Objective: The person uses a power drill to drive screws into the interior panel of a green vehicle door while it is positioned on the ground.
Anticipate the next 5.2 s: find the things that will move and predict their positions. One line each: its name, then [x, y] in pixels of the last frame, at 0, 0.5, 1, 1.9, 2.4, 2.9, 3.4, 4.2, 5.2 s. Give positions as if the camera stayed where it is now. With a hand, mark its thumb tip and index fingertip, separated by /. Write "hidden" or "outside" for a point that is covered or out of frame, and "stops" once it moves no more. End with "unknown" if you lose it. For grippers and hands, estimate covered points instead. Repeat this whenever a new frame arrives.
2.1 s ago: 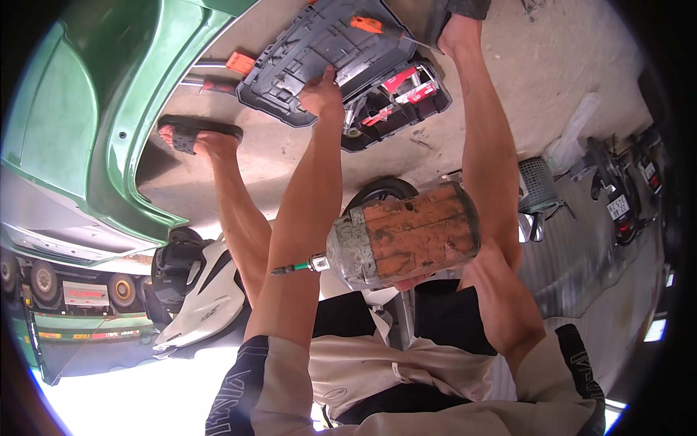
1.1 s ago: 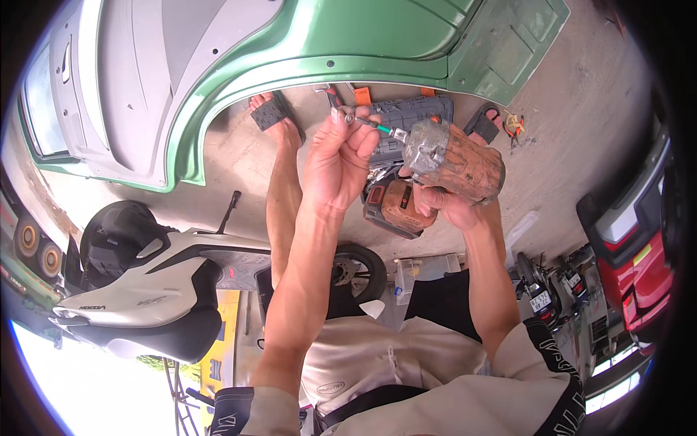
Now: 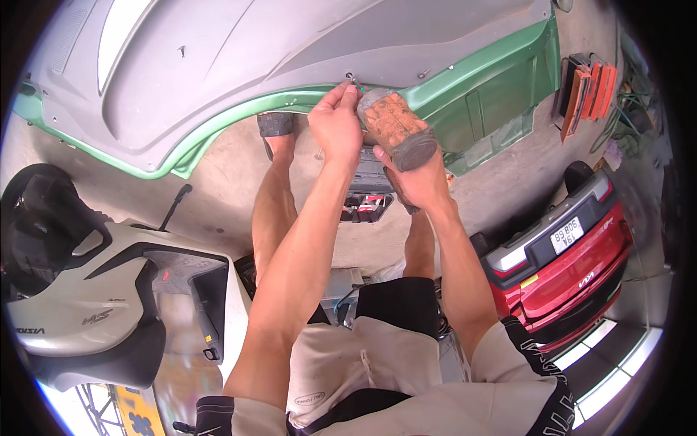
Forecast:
orange cordless impact drill: [395, 129] [390, 124] [395, 119] [384, 114] [384, 114] [360, 123] [370, 112] [393, 116] [389, 115]
small metal screw: [352, 78] [351, 79] [348, 77] [339, 75] [342, 76] [341, 77] stops
left hand: [349, 86]/[352, 83] [350, 88]/[352, 86] [380, 114]/[358, 102] [419, 117]/[395, 96] [413, 118]/[387, 96] [370, 124]/[334, 109] [386, 107]/[347, 93] [427, 121]/[388, 105] [423, 118]/[388, 103]
right hand: [374, 154]/[388, 125] [380, 152]/[394, 140] [397, 148]/[398, 133] [388, 155]/[392, 143] [389, 157]/[395, 142] [375, 151]/[395, 124] [375, 143]/[387, 130] [389, 149]/[393, 129] [388, 146]/[389, 125]

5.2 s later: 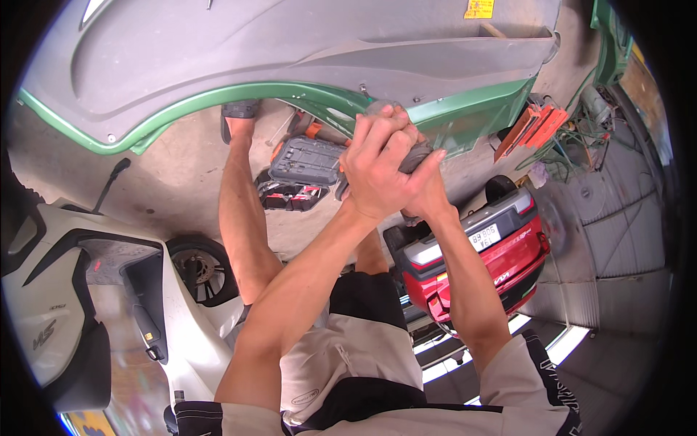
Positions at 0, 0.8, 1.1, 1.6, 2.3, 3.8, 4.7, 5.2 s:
orange cordless impact drill: [401, 138] [398, 134] [401, 131] [373, 129] [399, 225] [362, 223] [371, 248] [352, 255]
small metal screw: [363, 87] [361, 86] [363, 86] [375, 94] [393, 107] hidden hidden hidden
left hand: [435, 153]/[415, 134] [432, 146]/[412, 131] [436, 145]/[413, 129] [352, 83]/[373, 92] [406, 188]/[411, 178] [403, 78]/[404, 72] [408, 62]/[400, 46] [300, 178]/[293, 179]
right hand: [387, 162]/[389, 142] [382, 160]/[385, 138] [385, 158]/[387, 138] [384, 156]/[385, 144] [402, 237]/[382, 236] [360, 237]/[346, 234] [375, 268]/[363, 262] [356, 268]/[345, 262]

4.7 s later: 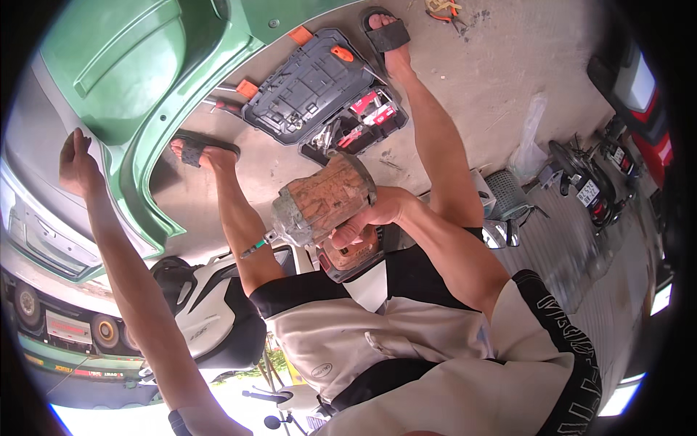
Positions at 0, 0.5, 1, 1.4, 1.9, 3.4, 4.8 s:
orange cordless impact drill: [325, 202] [373, 203] [395, 197] [395, 202] [376, 205] [368, 184] hidden
left hand: [82, 130]/[82, 131] [286, 136]/[286, 140] [302, 82]/[295, 89] [283, 88]/[283, 94] [235, 119]/[233, 117] [276, 106]/[272, 109] unknown
right hand: [336, 247]/[324, 237] [366, 234]/[358, 223] [387, 222]/[365, 207] [387, 221]/[364, 205] [390, 224]/[366, 206] [372, 209]/[353, 184] unknown

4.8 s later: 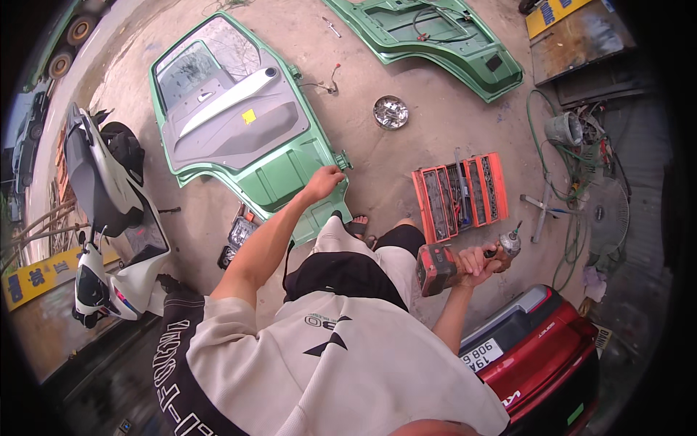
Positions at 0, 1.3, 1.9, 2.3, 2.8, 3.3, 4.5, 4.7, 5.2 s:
orange cordless impact drill: [490, 257] [293, 58] [290, 63] [285, 67] [285, 71] [284, 69] [317, 105] stops
left hand: [336, 177]/[333, 181] [268, 107]/[266, 109] [268, 110]/[264, 110] [268, 106]/[264, 108] [262, 101]/[260, 103] [269, 110]/[266, 116] [298, 138]/[298, 132] stops
right hand: [497, 263]/[490, 245] [298, 57]/[291, 70] [293, 60]/[290, 71] [288, 67]/[285, 78] [288, 71]/[288, 83] [287, 69]/[286, 81] [322, 116]/[319, 116] stops

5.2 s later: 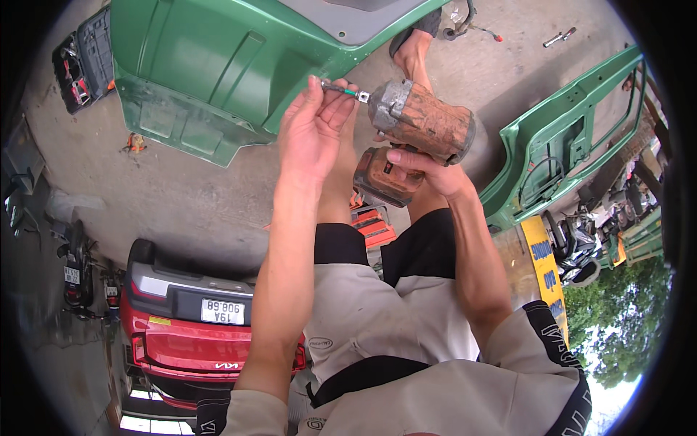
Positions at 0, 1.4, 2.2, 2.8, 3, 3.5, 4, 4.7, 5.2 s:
orange cordless impact drill: [421, 122] [374, 70] [356, 73] [357, 68] [354, 67] [356, 69] stops
small metal screw: [325, 84] [348, 40] [340, 42] stops
left hand: [306, 80]/[326, 82] [340, 48]/[352, 42] [367, 52]/[327, 64] [372, 52]/[327, 62] [369, 48]/[322, 60] [366, 47]/[325, 59] [375, 49]/[328, 61] [379, 45]/[330, 57] [378, 44]/[331, 56]
right hand: [389, 157]/[393, 126] [399, 90]/[400, 79] [381, 93]/[393, 82] [385, 90]/[396, 79] [386, 91]/[398, 80] [386, 90]/[397, 79] [385, 85]/[392, 72] [386, 81]/[399, 75] [387, 82]/[398, 72]

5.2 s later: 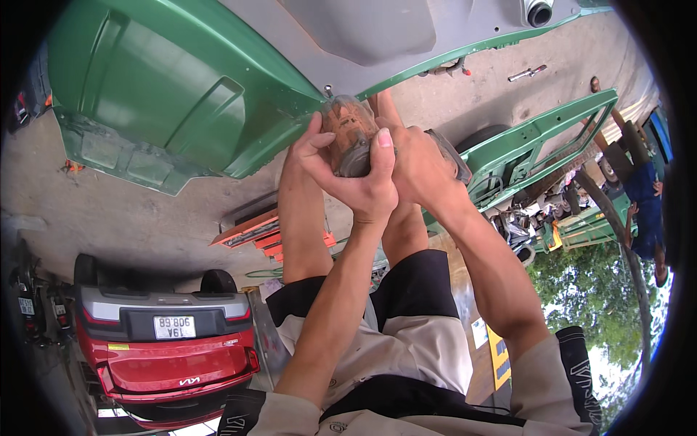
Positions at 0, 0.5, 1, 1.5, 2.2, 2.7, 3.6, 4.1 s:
orange cordless impact drill: [351, 135] [358, 132] [360, 127] [370, 130] [366, 134] [364, 146] [377, 135] [375, 134]
left hand: [385, 133]/[326, 129] [397, 136]/[336, 132] [400, 131]/[337, 126] [316, 139]/[298, 123] [339, 101]/[332, 85] [330, 98]/[322, 86] stops
right hand: [373, 153]/[382, 135] [383, 146]/[393, 125] [381, 148]/[394, 136] [390, 153]/[390, 122] [398, 155]/[390, 126] [396, 158]/[391, 134] [390, 153]/[385, 131] [386, 152]/[387, 132]

